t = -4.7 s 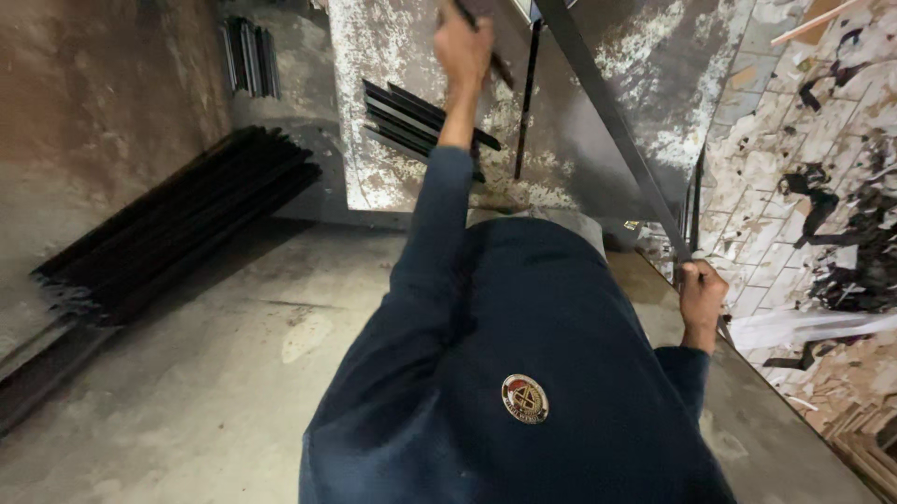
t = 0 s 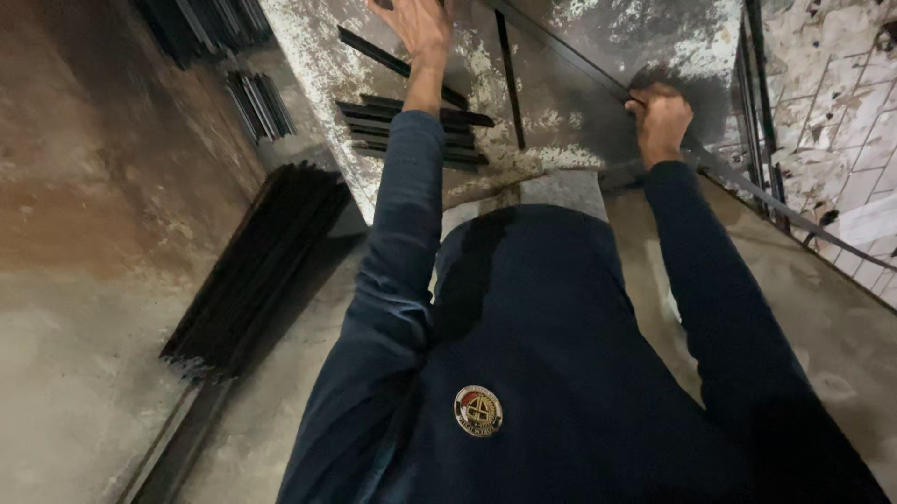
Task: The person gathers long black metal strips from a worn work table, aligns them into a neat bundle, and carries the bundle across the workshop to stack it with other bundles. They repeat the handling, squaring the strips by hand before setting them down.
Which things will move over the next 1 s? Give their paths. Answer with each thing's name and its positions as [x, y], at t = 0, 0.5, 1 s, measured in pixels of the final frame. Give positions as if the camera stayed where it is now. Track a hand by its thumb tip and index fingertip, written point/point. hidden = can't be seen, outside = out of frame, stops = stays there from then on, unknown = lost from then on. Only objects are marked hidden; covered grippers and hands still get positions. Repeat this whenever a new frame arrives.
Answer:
long black metal strip: [673, 129] [665, 133] [654, 214]
short black metal strip: [399, 66] [399, 66] [430, 139]
right hand: [624, 99]/[630, 87] [640, 110]/[645, 102] [620, 196]/[622, 186]

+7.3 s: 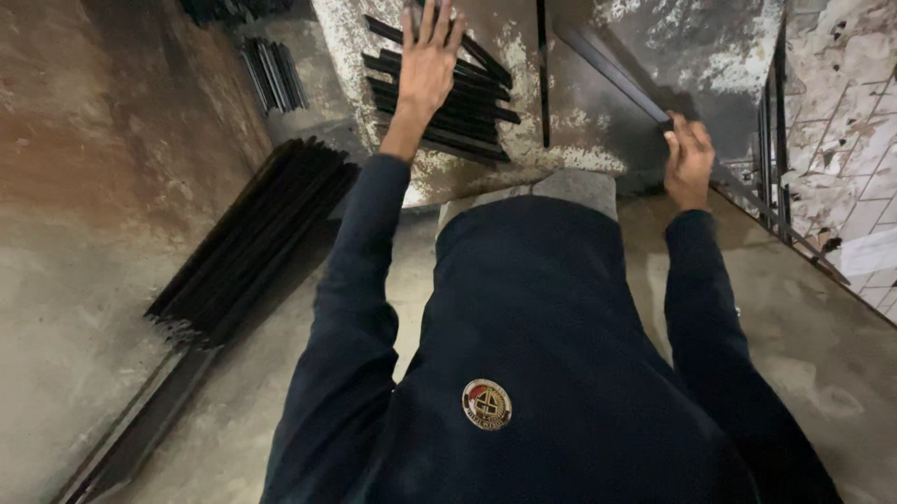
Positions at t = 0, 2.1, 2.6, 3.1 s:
long black metal strip: [687, 137] [704, 127] [719, 70] [692, 121]
right hand: [669, 131]/[672, 113] [673, 116]/[684, 100] [692, 57]/[704, 43] [676, 106]/[682, 102]

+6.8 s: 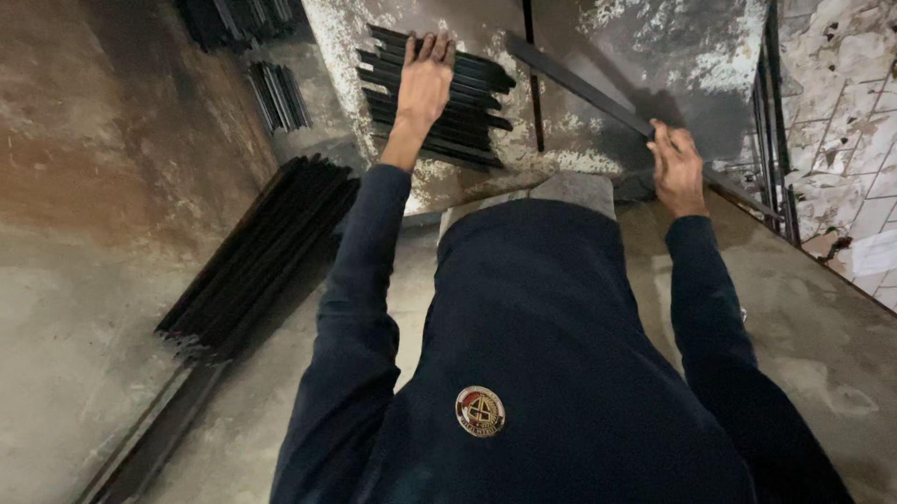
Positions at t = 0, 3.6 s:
long black metal strip: [652, 132] [714, 90]
left hand: [446, 53]/[455, 9] [435, 28]/outside
right hand: [652, 144]/[654, 122] [720, 107]/[721, 82]

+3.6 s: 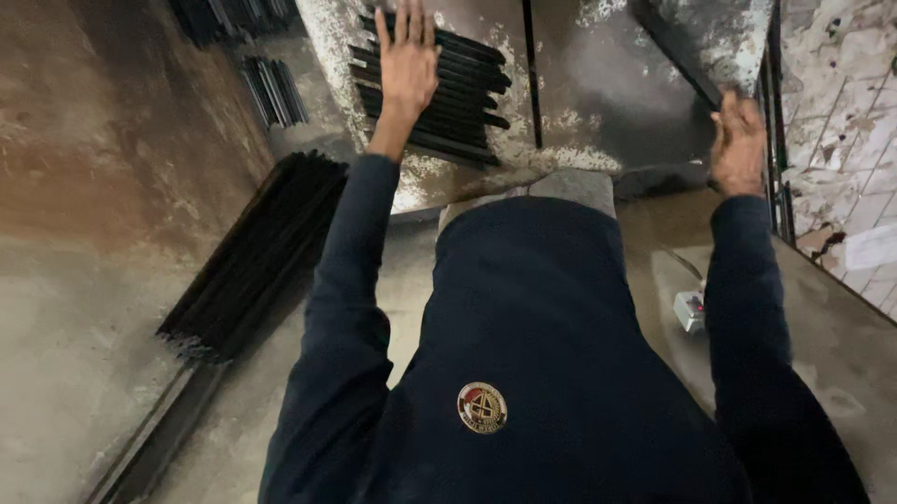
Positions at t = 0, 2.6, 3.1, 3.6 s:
long black metal strip: [715, 101] [675, 121] [695, 65] [695, 128]
right hand: [720, 117]/[722, 93] [636, 112]/[645, 89] [655, 43]/[668, 29] [675, 117]/[685, 98]

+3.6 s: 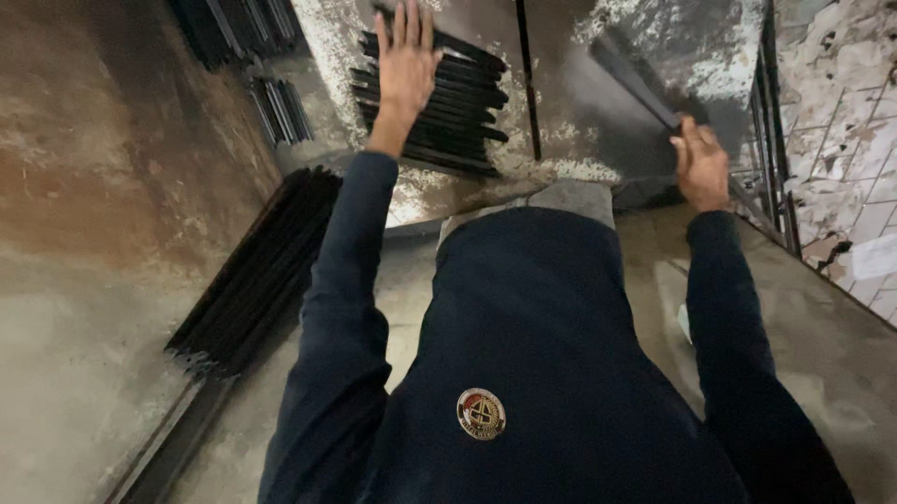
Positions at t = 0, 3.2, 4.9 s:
long black metal strip: [694, 144] [682, 169] [676, 147]
left hand: [443, 50]/[431, 6] [422, 76]/[439, 24] unknown
right hand: [674, 134]/[682, 116] [654, 162]/[657, 136] [646, 136]/[657, 121]

